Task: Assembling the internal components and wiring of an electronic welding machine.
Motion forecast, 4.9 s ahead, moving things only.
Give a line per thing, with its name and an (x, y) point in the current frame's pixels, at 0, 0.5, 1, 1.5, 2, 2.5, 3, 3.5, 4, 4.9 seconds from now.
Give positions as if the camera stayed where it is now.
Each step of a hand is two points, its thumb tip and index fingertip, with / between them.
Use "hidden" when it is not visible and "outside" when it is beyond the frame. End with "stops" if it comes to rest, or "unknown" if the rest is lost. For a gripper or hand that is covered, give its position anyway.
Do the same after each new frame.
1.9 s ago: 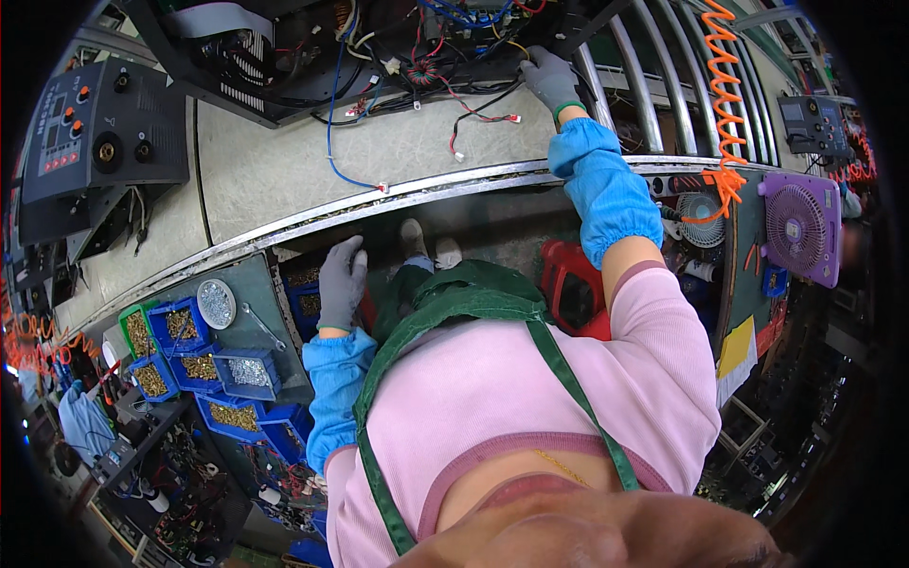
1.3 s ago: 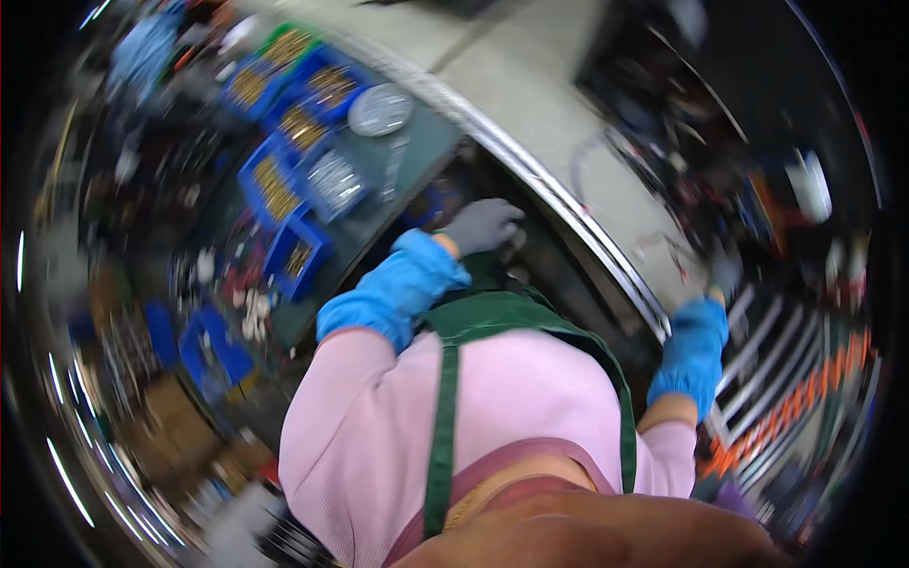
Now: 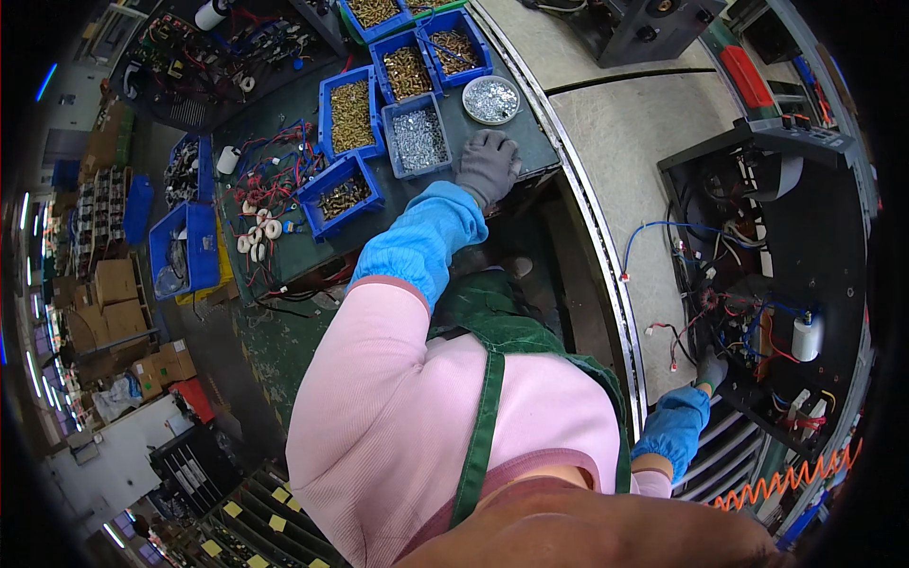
silver pneumatic screwdriver: hidden hidden hidden hidden hidden hidden (602, 471) (593, 426) (599, 419) (597, 414)
orange coiled air hose: (788, 479) (788, 479) (788, 479) (788, 479) (788, 479) (788, 479) (727, 547) (709, 513) (702, 513) (695, 484)
left hand: (516, 162)/(515, 147) (519, 168)/(514, 152) (507, 156)/(505, 138) (504, 151)/(502, 137) (502, 150)/(499, 135) (504, 147)/(500, 131) (504, 150)/(501, 134) (576, 398)/(612, 401) (660, 374)/(675, 375) (735, 291)/(743, 289)
right hand: (710, 346)/(713, 350) (705, 348)/(705, 343) (683, 370)/(682, 366) (679, 382)/(691, 373) (639, 370)/(643, 365) (617, 477)/(625, 482) (580, 473)/(584, 473) (574, 457)/(594, 444) (606, 429)/(594, 407) (600, 427)/(589, 406)

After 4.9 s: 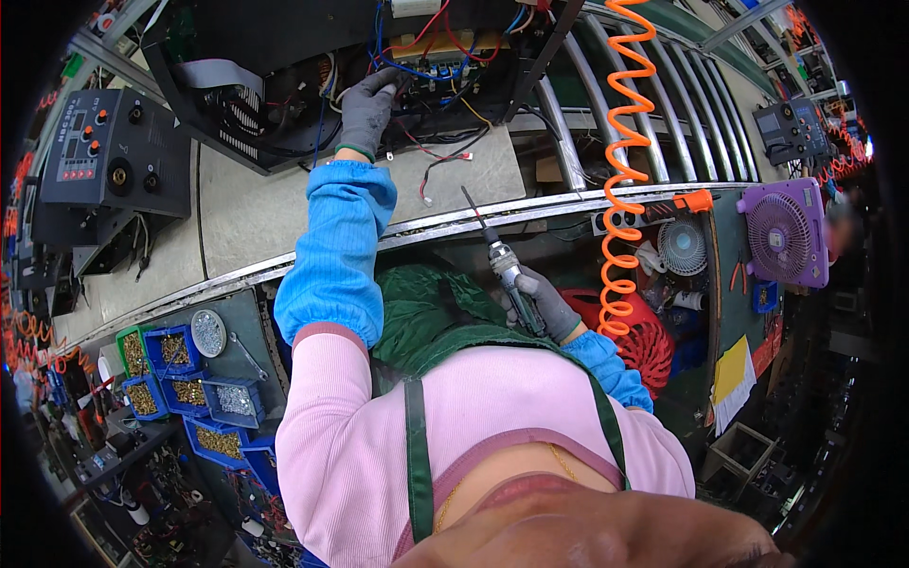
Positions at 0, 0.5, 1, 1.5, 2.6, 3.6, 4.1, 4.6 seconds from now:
silver pneumatic screwdriver: (510, 275) (510, 275) (503, 279) (500, 274) (370, 353) (376, 352) (389, 349) (393, 352)
orange coiled air hose: (625, 156) (632, 156) (635, 148) (548, 108) (282, 530) (143, 544) (130, 524) (134, 524)
left hand: (392, 86)/(394, 72) (416, 89)/(408, 67) (452, 73)/(449, 66) (467, 86)/(453, 68) (235, 446)/(232, 445) (144, 319)/(142, 313) (150, 298)/(146, 296) (146, 313)/(147, 310)
right hand: (521, 279)/(504, 279) (521, 278)/(504, 279) (514, 285)/(498, 283) (514, 282)/(496, 270) (375, 367)/(364, 330) (366, 359)/(357, 318) (373, 347)/(369, 303) (378, 353)/(374, 309)

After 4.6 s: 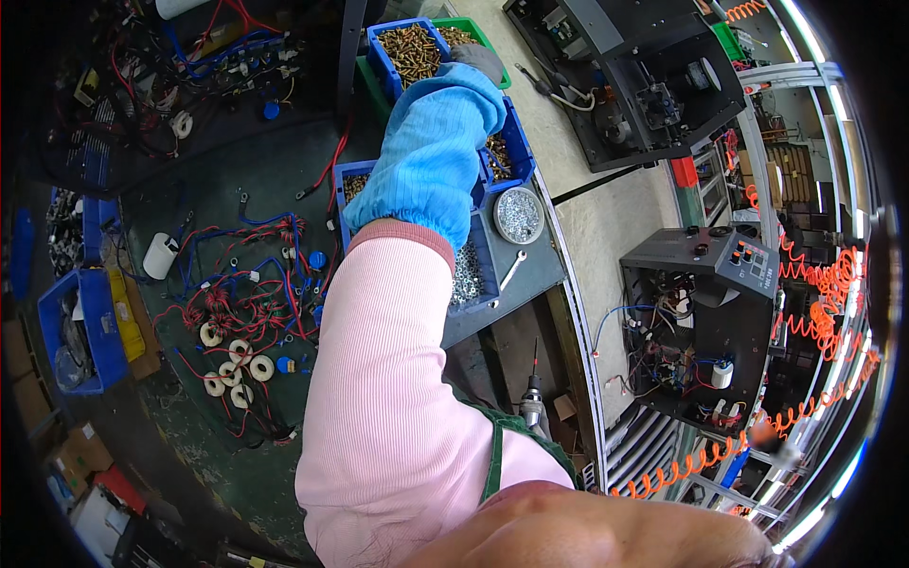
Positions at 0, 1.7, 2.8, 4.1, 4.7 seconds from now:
silver pneumatic screwdriver: (533, 410) (525, 413) (588, 462) (613, 430) (618, 423)
orange coiled air hose: (746, 437) (681, 462) (634, 489) (644, 461) (640, 456)
small brass screw: hidden hidden (622, 390) (648, 371) (648, 366)
left hand: (481, 73)/(477, 70) (282, 59)/(294, 41) (631, 380)/(626, 381) (652, 371)/(644, 375) (655, 363)/(646, 367)
right hand: (545, 408)/(547, 379) (527, 427)/(525, 396) (579, 482)/(593, 449) (614, 447)/(613, 417) (615, 440)/(619, 413)

